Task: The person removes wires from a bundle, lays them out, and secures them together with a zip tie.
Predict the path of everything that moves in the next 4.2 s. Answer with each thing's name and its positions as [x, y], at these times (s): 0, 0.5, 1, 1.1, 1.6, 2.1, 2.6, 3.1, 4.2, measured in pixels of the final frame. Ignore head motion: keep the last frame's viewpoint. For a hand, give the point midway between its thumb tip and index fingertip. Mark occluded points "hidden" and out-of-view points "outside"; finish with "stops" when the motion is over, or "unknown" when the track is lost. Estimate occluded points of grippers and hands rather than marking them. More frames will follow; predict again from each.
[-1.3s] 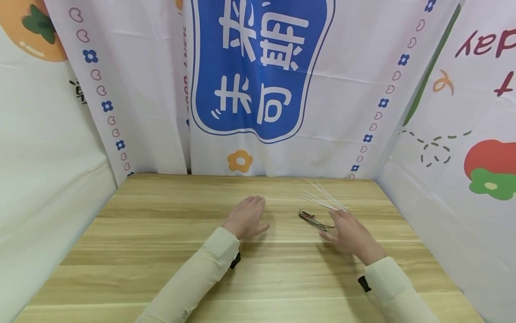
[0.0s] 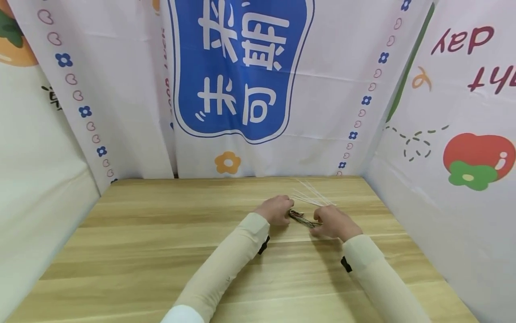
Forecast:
bundle of colored wires: [303, 220] [305, 221] [304, 222] [303, 221] [300, 220] [296, 216] [291, 217] [285, 216] [261, 219]
left hand: [282, 214] [291, 219] [291, 214] [290, 215] [287, 215] [281, 216] [273, 216] [267, 214] [242, 220]
right hand: [306, 228] [306, 227] [306, 226] [305, 226] [299, 224] [295, 220] [290, 216] [286, 219] [260, 220]

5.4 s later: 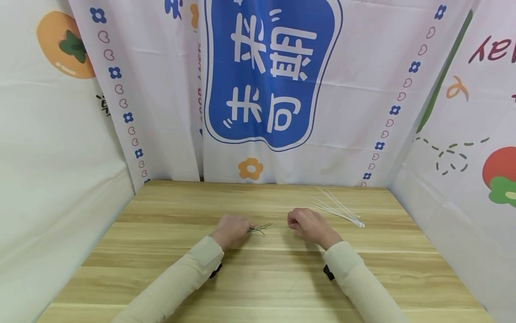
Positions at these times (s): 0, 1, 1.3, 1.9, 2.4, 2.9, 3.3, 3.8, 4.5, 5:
bundle of colored wires: [254, 229] [241, 237] [235, 234] [222, 237] [212, 232] [206, 231] [206, 226] [207, 222] [209, 220] [212, 221]
thin green wire: [278, 225] [271, 230] [269, 230] [267, 232] [265, 230] [262, 229] [264, 227] [265, 220] stops
left hand: [238, 232] [225, 239] [222, 238] [218, 238] [212, 235] [202, 236] [195, 230] [195, 223] stops
right hand: [286, 226] [298, 225] [300, 227] [305, 229] [301, 229] [301, 229] [299, 227] [299, 222] [297, 218] [296, 218]

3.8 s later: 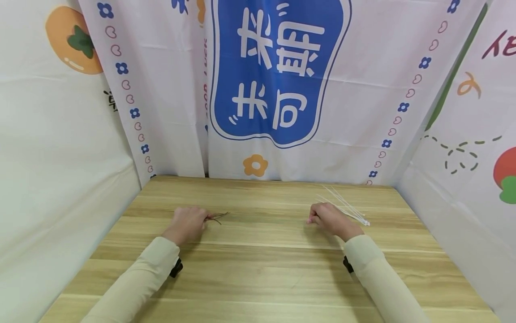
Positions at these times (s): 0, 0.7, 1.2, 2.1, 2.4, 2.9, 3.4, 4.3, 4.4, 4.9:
bundle of colored wires: [212, 218] [214, 216] [217, 217] [213, 219] [211, 220] [212, 222] [216, 223] [229, 223] [231, 223] [241, 228]
left hand: [200, 219] [199, 219] [198, 222] [195, 224] [193, 225] [195, 225] [199, 228] [210, 229] [213, 229] [224, 234]
right hand: [304, 220] [302, 215] [300, 215] [300, 221] [300, 220] [298, 218] [290, 216] [274, 223] [271, 225] [262, 229]

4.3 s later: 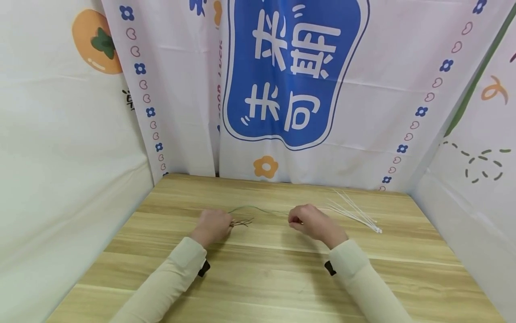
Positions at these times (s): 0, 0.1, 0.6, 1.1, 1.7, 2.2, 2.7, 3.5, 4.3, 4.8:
bundle of colored wires: [238, 223] [240, 224] [250, 229] [254, 232] [259, 235] [258, 235] [257, 239] [254, 233] [249, 232] [245, 233]
left hand: [220, 228] [222, 229] [233, 233] [238, 236] [243, 239] [240, 239] [243, 242] [238, 239] [235, 240] [233, 238]
right hand: [283, 225] [280, 228] [271, 231] [269, 232] [266, 234] [264, 239] [260, 244] [282, 233] [293, 230] [301, 227]

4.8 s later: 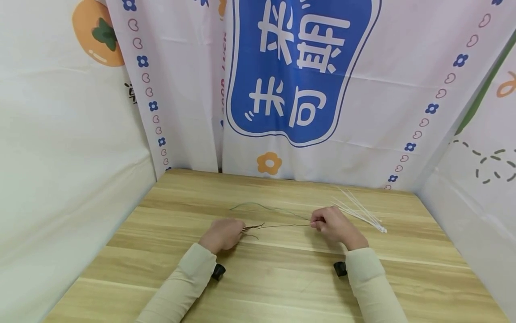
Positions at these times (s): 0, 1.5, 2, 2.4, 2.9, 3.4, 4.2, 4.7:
bundle of colored wires: [248, 231] [235, 213] [225, 204] [222, 200] [222, 197] [224, 196] [229, 204] [225, 202]
thin brown wire: [281, 225] [281, 220] [280, 217] [279, 213] [278, 211] [275, 208] [273, 215] [272, 217]
left hand: [236, 235] [229, 218] [220, 214] [216, 211] [214, 207] [215, 205] [218, 211] [213, 210]
right hand: [305, 226] [321, 223] [322, 222] [323, 219] [322, 215] [318, 214] [315, 220] [313, 221]

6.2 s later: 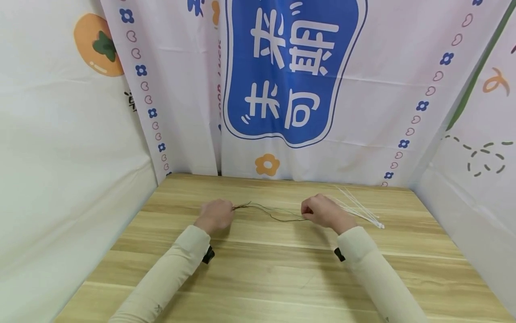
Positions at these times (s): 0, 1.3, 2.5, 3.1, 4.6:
bundle of colored wires: [238, 207] [258, 228] [244, 232] [245, 234] [245, 216]
left hand: [223, 215] [243, 233] [233, 237] [235, 239] [235, 223]
right hand: [296, 217] [263, 227] [288, 224] [293, 222] [297, 235]

